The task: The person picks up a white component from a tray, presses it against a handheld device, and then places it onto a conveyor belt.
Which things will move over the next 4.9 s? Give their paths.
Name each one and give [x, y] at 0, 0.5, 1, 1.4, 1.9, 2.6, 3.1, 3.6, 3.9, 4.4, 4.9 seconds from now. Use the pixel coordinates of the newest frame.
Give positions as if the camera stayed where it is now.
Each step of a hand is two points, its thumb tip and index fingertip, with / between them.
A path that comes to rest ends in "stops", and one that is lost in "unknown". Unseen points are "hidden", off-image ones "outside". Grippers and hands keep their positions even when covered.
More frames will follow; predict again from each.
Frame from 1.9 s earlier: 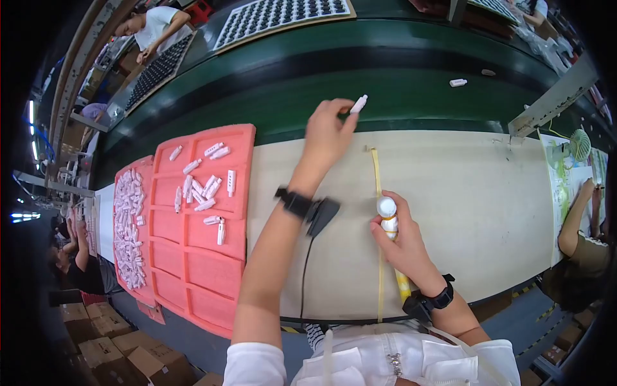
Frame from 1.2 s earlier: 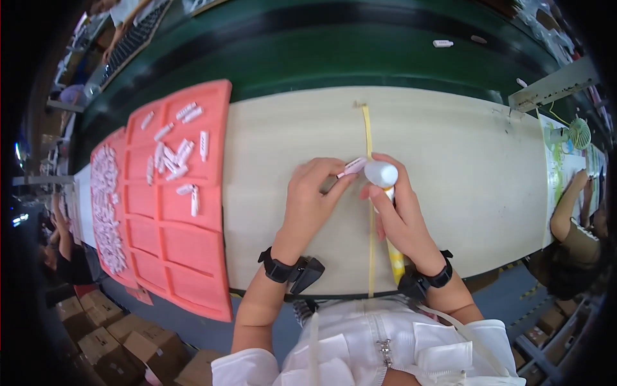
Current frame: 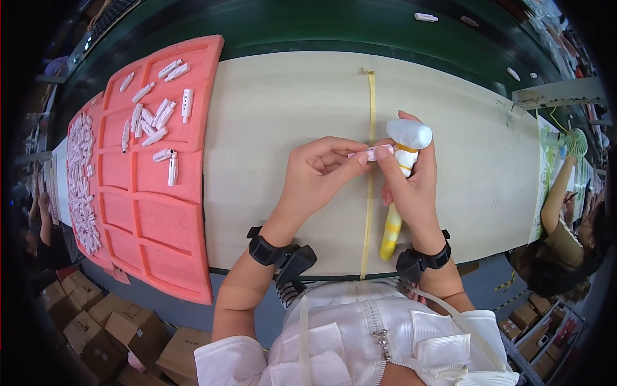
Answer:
white-headed mallet with yellow handle: [402, 176] [393, 177] [395, 176] [389, 185] [385, 229] [383, 230] [381, 238] [375, 243] [371, 241] [390, 239] [386, 240]
small white plastic component: [372, 153] [349, 136] hidden hidden hidden hidden hidden hidden hidden hidden hidden
small white plastic component: [425, 17] [425, 17] [425, 17] [425, 17] [425, 17] [365, 45] [354, 221] [342, 224] [340, 223] [366, 239] [359, 228]
left hand: [361, 159]/[364, 149] [332, 144]/[333, 135] [204, 116]/[195, 112] [205, 121]/[191, 114] [210, 113]/[196, 100] [343, 46]/[347, 30] [337, 207]/[340, 198] [341, 208]/[342, 201] [343, 210]/[343, 203] [354, 219]/[356, 207] [353, 222]/[355, 207]
right hand: [381, 147]/[398, 117] [370, 154]/[389, 121] [378, 151]/[389, 124] [372, 161]/[383, 132] [370, 207]/[385, 173] [366, 212]/[380, 176] [372, 219]/[376, 185] [364, 224]/[370, 191] [360, 218]/[368, 185] [371, 219]/[397, 182] [369, 217]/[393, 179]

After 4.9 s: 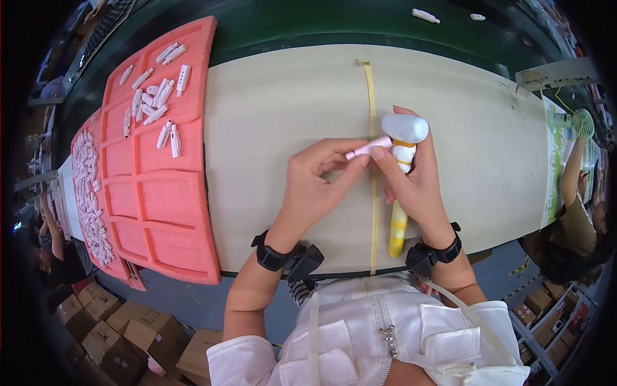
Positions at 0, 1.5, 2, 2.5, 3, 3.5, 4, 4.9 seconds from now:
small white plastic component: [369, 148] [145, 144] stops
small white plastic component: [425, 15] [354, 127] [362, 138] [371, 142] [382, 147] [303, 127] [235, 115] [235, 115]
small white plastic component: [477, 16] [477, 16] [477, 16] [477, 16] [477, 16] [477, 16] [435, 61] [364, 137]
left hand: [363, 160]/[362, 144] [347, 139]/[343, 129] [355, 155]/[353, 144] [360, 151]/[360, 138] [368, 156]/[370, 148] [170, 108]/[181, 97] [291, 10]/[298, 4] [355, 151]/[354, 142]
right hand: [379, 148]/[396, 111] [379, 158]/[382, 125] [382, 154]/[382, 118] [387, 136]/[399, 109] [381, 147]/[397, 110] [378, 147]/[393, 114] [369, 154]/[380, 117] [391, 153]/[393, 119]

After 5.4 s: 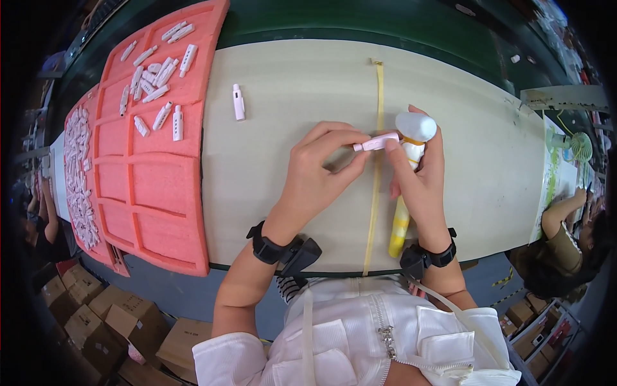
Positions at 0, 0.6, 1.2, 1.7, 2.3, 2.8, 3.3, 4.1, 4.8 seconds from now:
white-headed mallet with yellow handle: [409, 170] [402, 176] [399, 176] [397, 176] [395, 175] [392, 179] [387, 180] [408, 173] [399, 175]
small white plastic component: [238, 102] [238, 102] [225, 90] [187, 118] stops
small white plastic component: hidden hidden hidden outside [343, 21] [363, 138] [359, 143] [387, 146] [147, 138]
left hand: [364, 157]/[364, 142] [370, 159]/[373, 142] [231, 102]/[220, 99] [267, 40]/[263, 29] [337, 27]/[330, 19] [354, 149]/[352, 136] [356, 151]/[356, 140] [374, 156]/[379, 144] [164, 122]/[166, 125]
right hand: [392, 141]/[405, 111] [382, 148]/[400, 116] [376, 153]/[391, 120] [377, 155]/[390, 121] [376, 154]/[387, 121] [379, 158]/[378, 127] [379, 152]/[381, 124] [387, 146]/[402, 116] [379, 149]/[392, 119]

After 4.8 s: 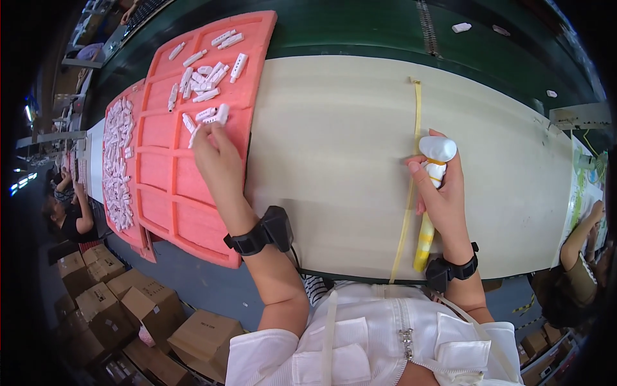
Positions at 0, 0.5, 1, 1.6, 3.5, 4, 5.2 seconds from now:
white-headed mallet with yellow handle: [432, 189] [431, 189] [429, 188] [418, 196] [423, 190] [429, 192] [436, 189]
small white plastic component: hidden outside [378, 30] [394, 151] hidden hidden hidden
small white plastic component: [462, 27] [462, 27] [462, 27] [462, 27] [351, 9] [390, 139] [406, 166]
left hand: [215, 122]/[215, 125] [363, 1]/outside [373, 37]/[363, 28] [383, 164]/[383, 152] [352, 8]/outside [391, 148]/[384, 133] [401, 173]/[403, 162]
right hand: [415, 164]/[428, 135] [412, 168]/[426, 137] [412, 170]/[423, 138] [408, 177]/[410, 145] [404, 168]/[419, 135] [419, 171]/[424, 138] [418, 163]/[435, 131]

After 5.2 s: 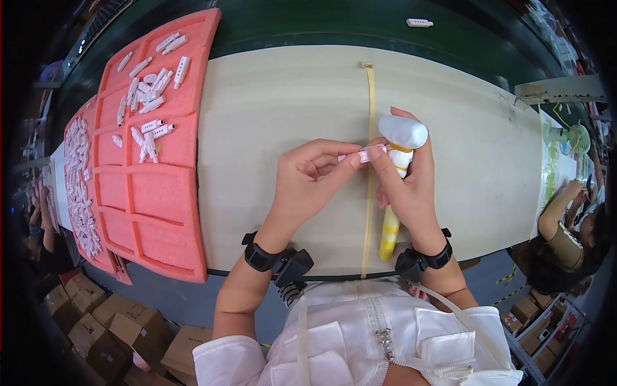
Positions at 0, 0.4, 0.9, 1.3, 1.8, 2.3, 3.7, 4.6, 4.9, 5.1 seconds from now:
white-headed mallet with yellow handle: [397, 176] [394, 176] [397, 173] [387, 175] [392, 174] [378, 187] [396, 174] [396, 177] [381, 185] [383, 184]
small white plastic component: hidden hidden hidden outside [345, 39] [348, 143] [295, 95] hidden hidden hidden
small white plastic component: [419, 22] [419, 22] [419, 22] [419, 22] [419, 22] [419, 22] [419, 22] [352, 84] [351, 139] [350, 144]
left hand: [357, 162]/[358, 150] [357, 167]/[358, 153] [128, 118]/[143, 100] outside [322, 66]/[316, 50] [341, 157]/[338, 146] [275, 128]/[273, 114] [329, 106]/[327, 91] [343, 156]/[342, 144] [345, 160]/[345, 147]
right hand: [375, 150]/[391, 114] [369, 152]/[390, 114] [377, 149]/[393, 115] [367, 151]/[380, 117] [374, 153]/[383, 121] [363, 167]/[364, 129] [372, 153]/[392, 114] [376, 154]/[387, 118] [368, 167]/[369, 129] [369, 169]/[369, 132]

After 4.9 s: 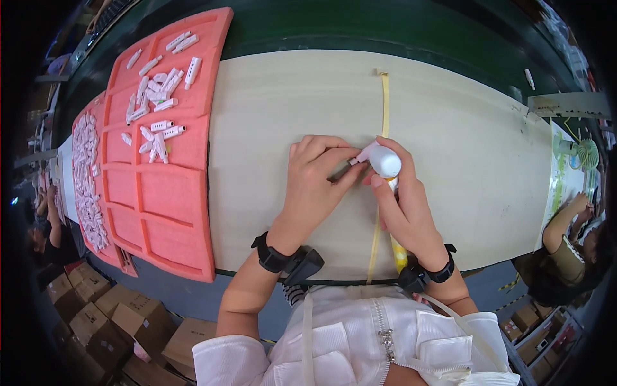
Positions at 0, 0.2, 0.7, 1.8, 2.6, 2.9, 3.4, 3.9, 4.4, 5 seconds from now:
white-headed mallet with yellow handle: [391, 196] [393, 194] [409, 187] [396, 186] [384, 177] [372, 178] [385, 178] [379, 177] [378, 174] [395, 175]
left hand: [355, 164]/[354, 152] [356, 168]/[357, 156] [361, 169]/[360, 157] [167, 138]/[187, 115] unknown
right hand: [379, 178]/[381, 139] [380, 179]/[382, 142] [391, 161]/[405, 126] [383, 166]/[395, 128] [369, 162]/[384, 124] [358, 161]/[374, 124] [370, 161]/[383, 126] [369, 162]/[382, 126] [376, 159]/[393, 122] [385, 151]/[395, 119]

